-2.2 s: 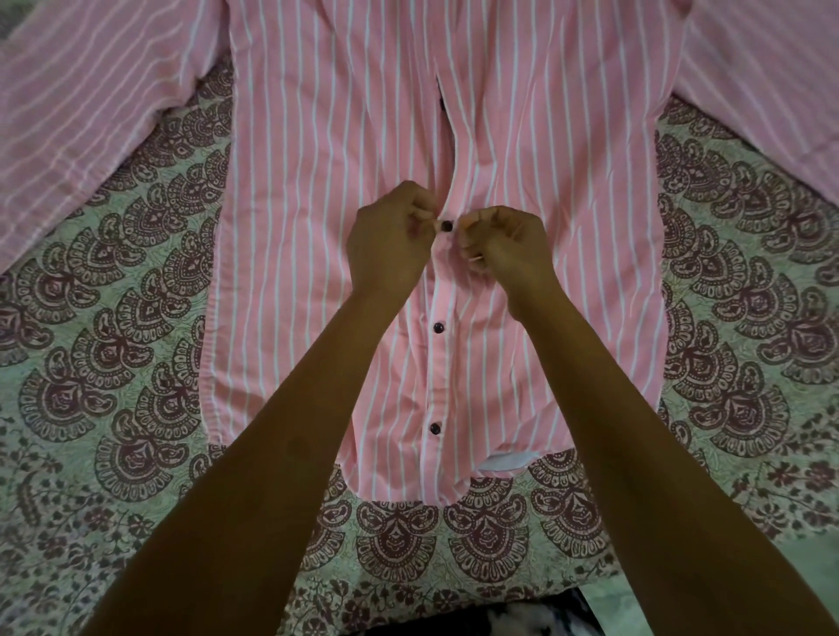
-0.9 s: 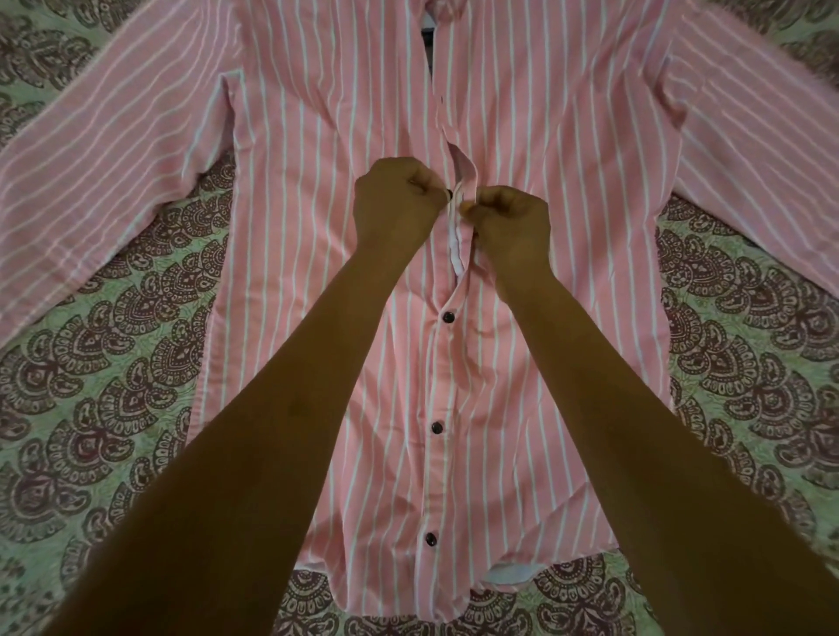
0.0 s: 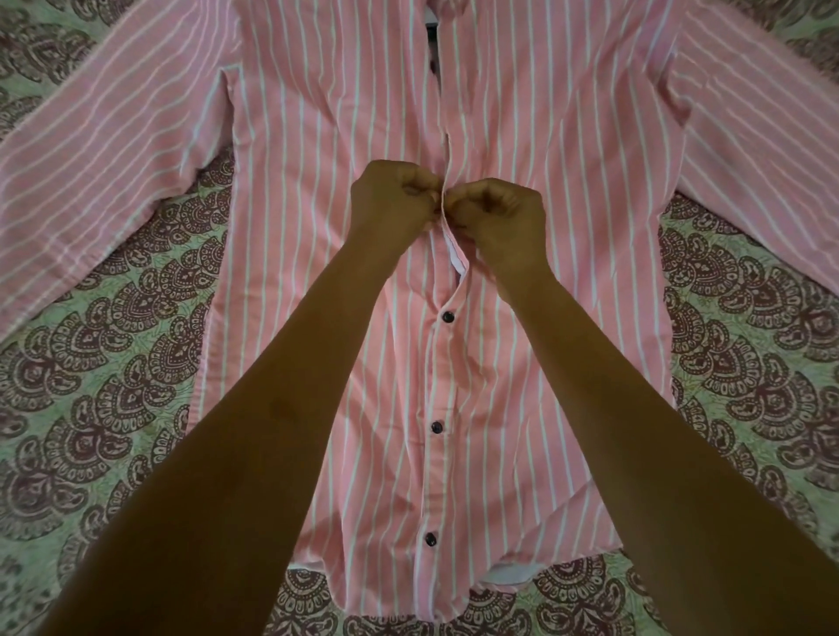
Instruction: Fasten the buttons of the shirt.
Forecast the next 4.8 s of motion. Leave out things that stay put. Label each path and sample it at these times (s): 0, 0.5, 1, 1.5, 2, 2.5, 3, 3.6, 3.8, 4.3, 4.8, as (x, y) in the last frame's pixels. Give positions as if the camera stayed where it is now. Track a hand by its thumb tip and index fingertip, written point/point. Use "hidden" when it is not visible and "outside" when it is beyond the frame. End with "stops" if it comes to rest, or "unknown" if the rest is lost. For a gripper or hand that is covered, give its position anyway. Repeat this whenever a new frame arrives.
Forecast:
pink striped shirt on a hanger: (443, 273) (443, 273) (441, 272) (442, 272) (441, 273) (443, 266) (444, 264) (447, 246) stops
left hand: (426, 203)/(443, 193) (433, 214)/(443, 195) (443, 191)/(448, 190) (432, 192)/(436, 184) (425, 189)/(429, 176) (414, 85)/(447, 51) (408, 86)/(426, 83) (429, 46)/(437, 32) (432, 43)/(443, 23) (435, 51)/(448, 37) (425, 68)/(438, 47)
right hand: (456, 208)/(445, 204) (453, 199)/(445, 197) (450, 196)/(450, 197) (455, 202)/(443, 203) (465, 196)/(454, 198) (455, 109)/(458, 90) (467, 81)/(467, 84) (456, 51)/(452, 36) (459, 52)/(458, 39) (456, 69)/(453, 46) (451, 70)/(448, 45)

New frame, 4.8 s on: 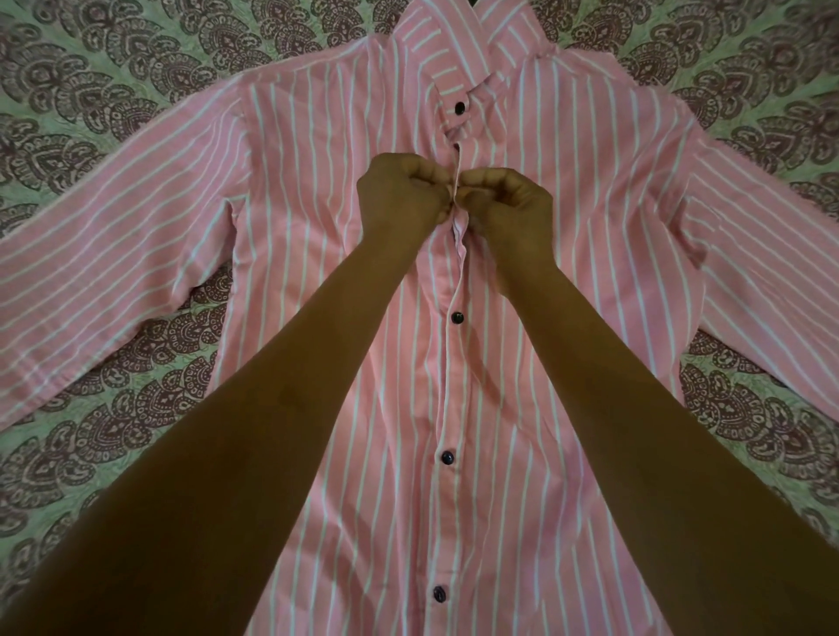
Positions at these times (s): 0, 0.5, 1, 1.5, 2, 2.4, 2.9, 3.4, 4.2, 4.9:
pink striped shirt on a hanger: (452, 383) (453, 384) (449, 385) (446, 386) (446, 386) (446, 386) (446, 386) (481, 384) (464, 374) (463, 374)
left hand: (436, 200)/(450, 187) (450, 192)/(451, 188) (440, 188)/(447, 185) (423, 252)/(427, 221) (589, 605)/(600, 498) outside outside outside outside outside
right hand: (462, 203)/(460, 184) (458, 195)/(453, 185) (459, 197)/(461, 198) (489, 267)/(483, 251) outside/(806, 572) outside outside outside outside outside

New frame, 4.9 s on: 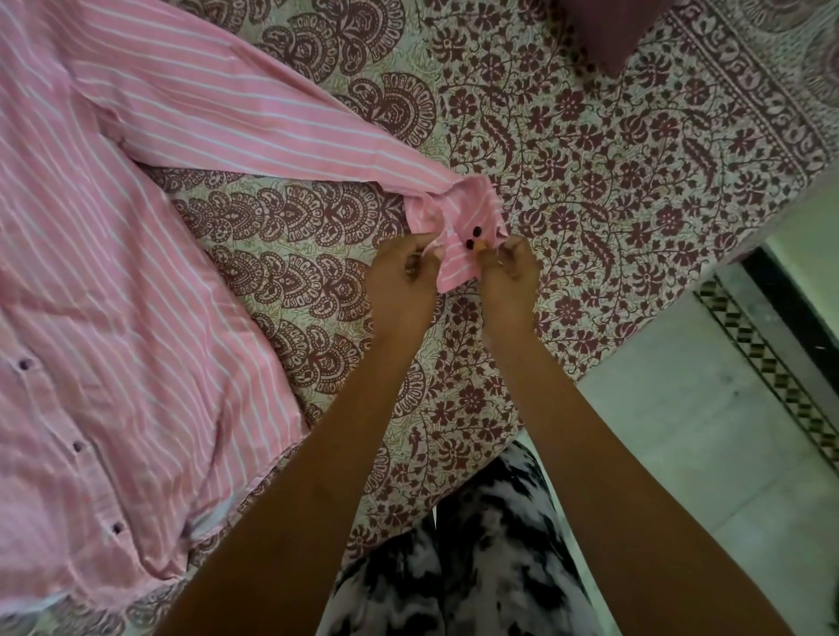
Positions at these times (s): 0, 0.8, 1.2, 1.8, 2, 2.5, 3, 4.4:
left hand: (434, 248)/(435, 233) (430, 250)/(433, 229) (439, 248)/(446, 233) (434, 244)/(441, 239) (432, 245)/(440, 236) (435, 244)/(447, 236) (441, 244)/(445, 244) (450, 263)/(445, 248)
right hand: (476, 250)/(488, 255) (465, 246)/(468, 257) (459, 252)/(461, 259) (456, 244)/(461, 255) (455, 246)/(461, 252) (452, 238)/(456, 263) (455, 240)/(449, 264) (528, 224)/(487, 234)

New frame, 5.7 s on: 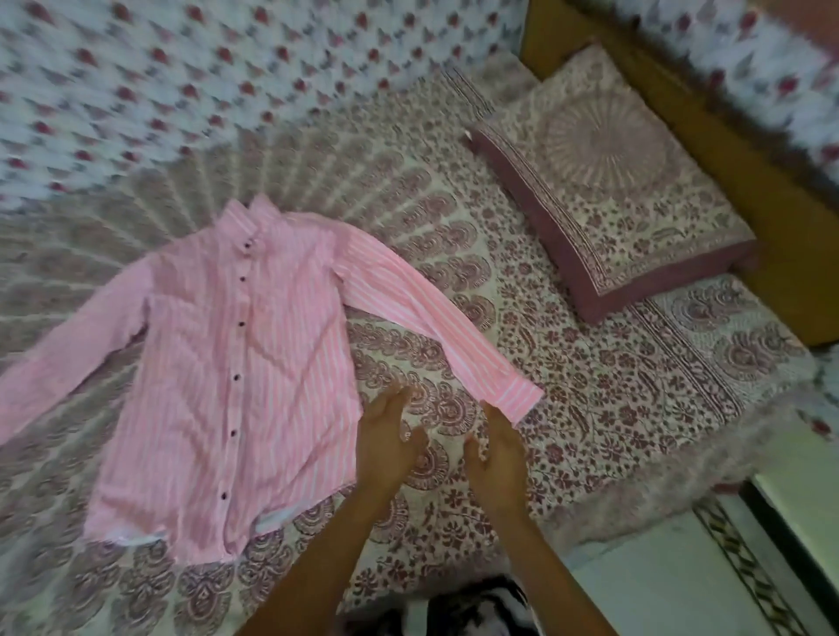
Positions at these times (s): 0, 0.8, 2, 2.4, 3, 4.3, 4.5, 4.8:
pink striped shirt on a hanger: (239, 361) (239, 361) (239, 361) (241, 358) (240, 394) (263, 399) (267, 404) (265, 406)
left hand: (423, 422)/(413, 390) outside outside outside outside outside stops
right hand: (469, 436)/(483, 405) outside/(49, 521) outside outside/(7, 456) outside outside outside outside

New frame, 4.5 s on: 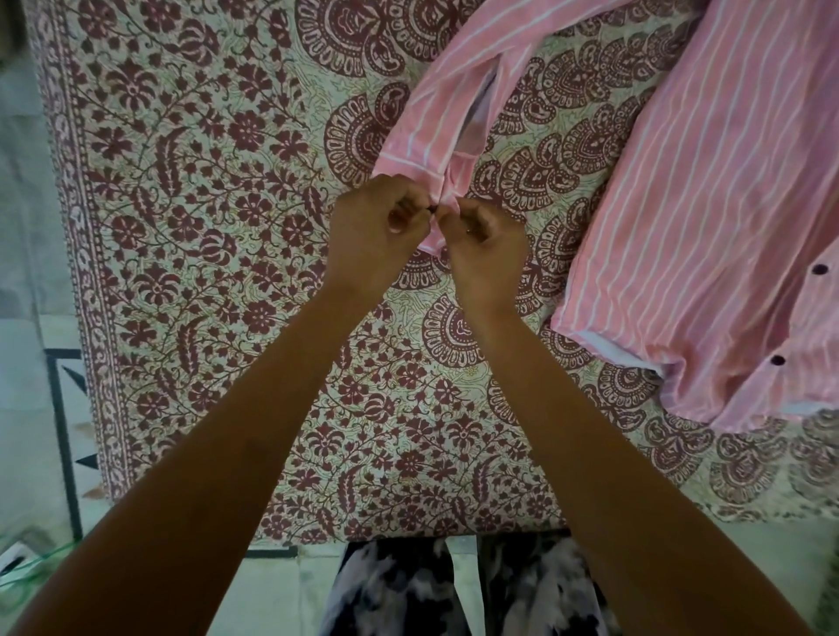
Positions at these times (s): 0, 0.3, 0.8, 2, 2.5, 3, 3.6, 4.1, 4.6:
pink striped shirt on a hanger: (732, 216) (728, 218) (726, 212) (718, 218) (715, 222) (719, 221) stops
left hand: (425, 210)/(426, 203) (425, 201)/(425, 195) (426, 198)/(426, 195) (444, 212)/(455, 220) (442, 211)/(452, 209) (434, 200)/(437, 201) (444, 209)/(428, 209) (405, 194)/(415, 186) (405, 202)/(398, 198)
right hand: (444, 205)/(438, 208) (441, 200)/(436, 202) (445, 201)/(431, 204) (460, 213)/(456, 202) (466, 213)/(456, 205) (450, 221)/(450, 221) (447, 220)/(446, 217) (461, 232)/(466, 233) (495, 211)/(451, 213)

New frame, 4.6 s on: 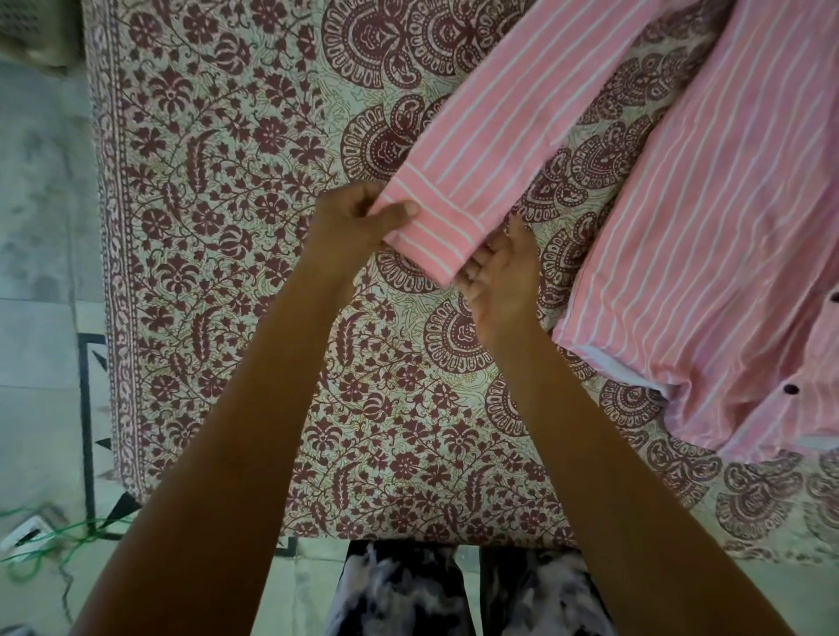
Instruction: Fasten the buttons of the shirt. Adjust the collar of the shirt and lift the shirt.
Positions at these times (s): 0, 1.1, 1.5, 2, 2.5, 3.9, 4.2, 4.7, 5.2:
pink striped shirt on a hanger: (739, 243) outside outside outside outside (833, 151) outside outside (819, 260)
left hand: (411, 206)/(404, 202) (358, 195)/(342, 154) (759, 244)/(707, 150) unknown
right hand: (499, 219)/(457, 219) (454, 222)/(472, 193) outside outside outside outside outside outside outside

